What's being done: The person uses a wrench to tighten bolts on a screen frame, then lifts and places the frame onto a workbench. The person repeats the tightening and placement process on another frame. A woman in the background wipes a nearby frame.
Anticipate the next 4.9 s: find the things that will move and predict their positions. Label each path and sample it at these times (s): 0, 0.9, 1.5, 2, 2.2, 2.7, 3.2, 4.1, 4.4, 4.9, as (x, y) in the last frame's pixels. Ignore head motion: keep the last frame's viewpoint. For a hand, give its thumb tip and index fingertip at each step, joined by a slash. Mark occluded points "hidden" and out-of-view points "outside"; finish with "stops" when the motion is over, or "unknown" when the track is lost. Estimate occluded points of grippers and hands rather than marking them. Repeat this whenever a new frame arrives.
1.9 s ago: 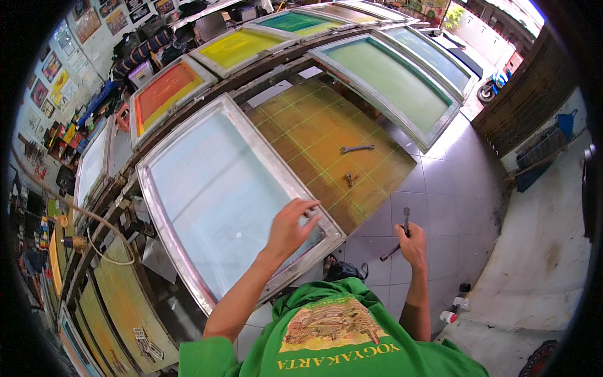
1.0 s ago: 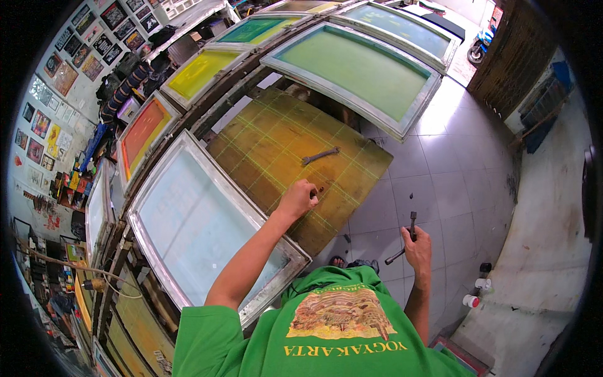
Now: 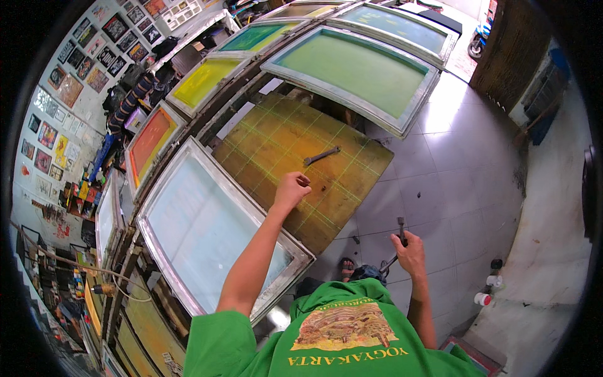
T-shaped socket wrench: (401, 239) (404, 244) (405, 243) (401, 244) (400, 244) (402, 251) (386, 225) (306, 289) (320, 309) (313, 262)
small metal bolts: (302, 182) (301, 190) (316, 183) (319, 200) (316, 189) (295, 219) (264, 262) (175, 374) (177, 369) hidden
left hand: (310, 188)/(307, 181) (310, 193)/(303, 192) (326, 182)/(313, 185) (321, 192)/(319, 200) (317, 174)/(322, 182) (331, 184)/(322, 184) (268, 246)/(275, 259) (175, 367)/(181, 371) (176, 364)/(177, 366) (186, 341)/(187, 339)
right hand: (392, 236)/(399, 241) (395, 241)/(399, 244) (396, 240)/(402, 246) (392, 240)/(400, 248) (392, 240)/(400, 247) (393, 248)/(401, 254) (376, 226)/(385, 230) (294, 287)/(304, 286) (308, 306)/(315, 306) (298, 263)/(310, 262)

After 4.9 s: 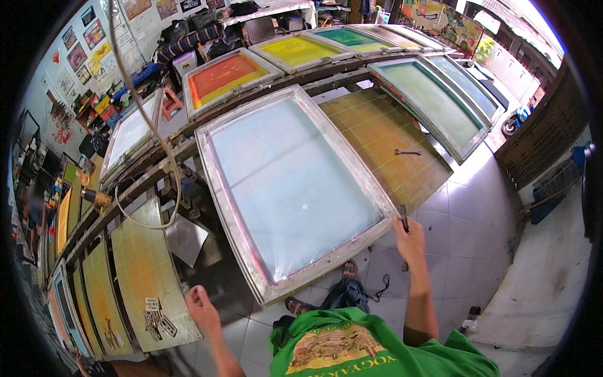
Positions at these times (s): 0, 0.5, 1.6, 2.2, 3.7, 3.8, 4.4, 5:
T-shaped socket wrench: (405, 222) (382, 204) (486, 152) (489, 128) (397, 176) (390, 180) (379, 184) (409, 218)
pale blue screen frame with pink-stained edge: (290, 184) (292, 184) (410, 102) (433, 100) (448, 108) stops
grey-blue screen frame with faint orange print: hidden hidden (286, 186) (286, 186) (286, 186) (284, 191) (285, 192) (300, 179)
slotted metal bracket: hidden hidden (248, 105) (248, 105) (248, 105) (248, 105) (244, 108) (309, 53)
left hand: (198, 289)/(196, 288) (246, 266)/(232, 266) (383, 152)/(378, 159) (435, 132)/(426, 135) (272, 236)/(265, 234) (256, 246)/(248, 246) (227, 225)/(223, 238) (223, 207)/(223, 228)
right hand: (395, 219)/(397, 224) (366, 210)/(377, 207) (476, 146)/(480, 145) (482, 124)/(486, 122) (384, 172)/(382, 178) (378, 178)/(378, 183) (368, 178)/(375, 185) (403, 212)/(404, 218)

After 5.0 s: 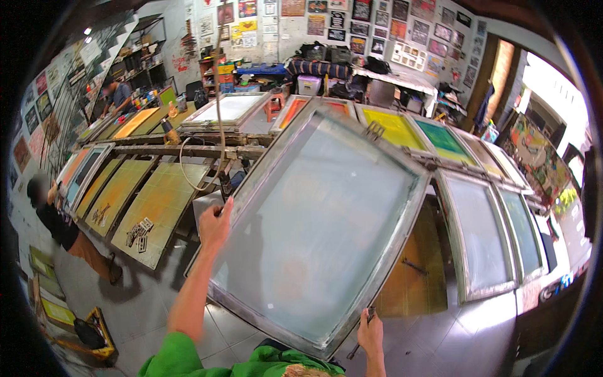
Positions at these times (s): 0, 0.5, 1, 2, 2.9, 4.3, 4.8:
T-shaped socket wrench: (367, 319) (327, 361) (456, 373) (440, 350) (394, 269) (347, 307) (352, 306)
grey-blue screen frame with faint orange print: (311, 231) (331, 230) (287, 308) (388, 230) (326, 228) (322, 230) (322, 230)
slotted metal bracket: (373, 132) (500, 235) (453, 292) (320, 374) (322, 308) (319, 304) (319, 304)
left hand: (230, 201)/(223, 215) (296, 147)/(243, 158) (390, 376)/(360, 368) (236, 264)/(244, 262) (257, 251)/(254, 265) (292, 275)/(291, 272) (296, 277)/(294, 278)
right hand: (365, 309)/(364, 316) (330, 358)/(331, 356) (414, 373)/(448, 357) (435, 343)/(431, 347) (387, 262)/(393, 270) (334, 310)/(339, 315) (337, 305)/(336, 317)

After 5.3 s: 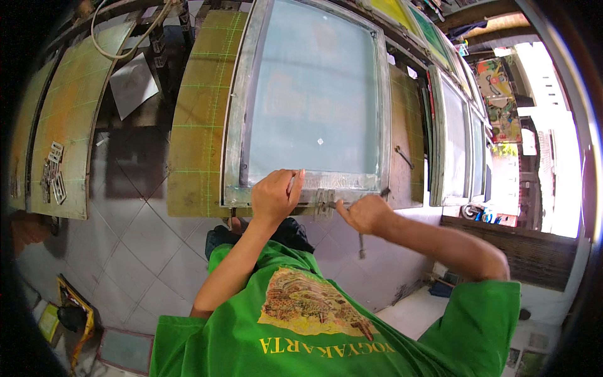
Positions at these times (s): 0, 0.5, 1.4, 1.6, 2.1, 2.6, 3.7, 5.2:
T-shaped socket wrench: (363, 215) (354, 205) (352, 202) (338, 209) (336, 212) (332, 212) (333, 201) (333, 197)
left hand: (301, 169)/(294, 175) (301, 170)/(293, 173) (320, 204)/(321, 195) (317, 207)/(319, 198) (313, 206)/(314, 200) (311, 204)/(309, 201) (312, 202)/(309, 196) (317, 197)/(310, 190)
right hand: (355, 211)/(348, 199) (330, 205)/(335, 218) (332, 194)/(343, 196) (326, 199)/(337, 199) (325, 201)/(336, 200) (326, 206)/(331, 198) (326, 203)/(333, 193) (324, 199)/(332, 191)

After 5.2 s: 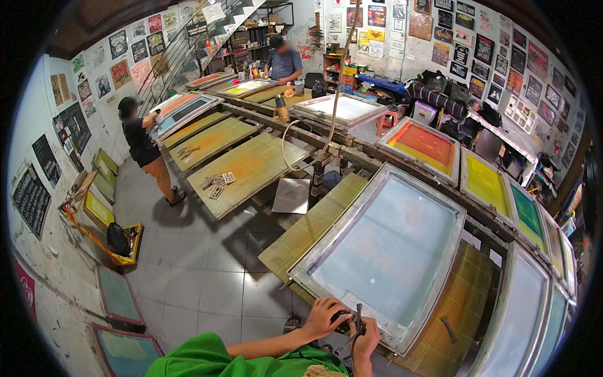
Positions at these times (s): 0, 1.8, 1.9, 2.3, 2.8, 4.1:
T-shaped socket wrench: (358, 326) (363, 331) (362, 331) (360, 327) (363, 327) (347, 341)
slotted metal bracket: (347, 319) (350, 324) (349, 323) (345, 320) (349, 319) (333, 340)
left hand: (347, 317)/(345, 309) (351, 322)/(351, 312) (352, 321)/(352, 311) (348, 323)/(347, 316) (355, 316)/(350, 310) (328, 332)/(337, 335)
right hand: (351, 324)/(360, 321) (357, 327)/(361, 322) (357, 327)/(361, 322) (358, 322)/(362, 318) (359, 323)/(363, 319) (338, 335)/(343, 332)

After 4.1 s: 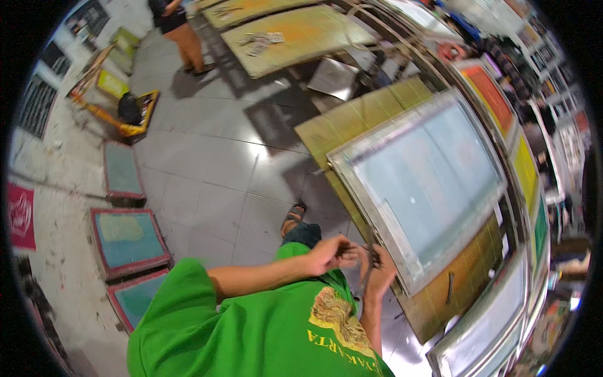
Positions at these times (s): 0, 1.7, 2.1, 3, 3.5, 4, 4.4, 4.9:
T-shaped socket wrench: (369, 261) (234, 334) (245, 305) (241, 286) (239, 277) (247, 295) (254, 308) (273, 267)
slotted metal bracket: (351, 253) (269, 53) hidden hidden hidden hidden hidden hidden
small metal clamp plate: hidden (315, 219) (314, 217) (314, 215) (276, 256) (255, 175) (236, 67) (256, 44)
left hand: (348, 241)/(356, 248) (270, 53)/(272, 50) (260, 93)/(256, 83) (303, 214)/(308, 202) (265, 248)/(267, 242) (259, 204)/(256, 200) (248, 71)/(246, 68) (260, 49)/(259, 45)
right hand: (363, 250)/(369, 249) (235, 323)/(229, 324) (246, 301)/(241, 302) (232, 270)/(228, 275) (243, 272)/(237, 274) (245, 293)/(244, 296) (254, 302)/(244, 304) (270, 261)/(271, 261)

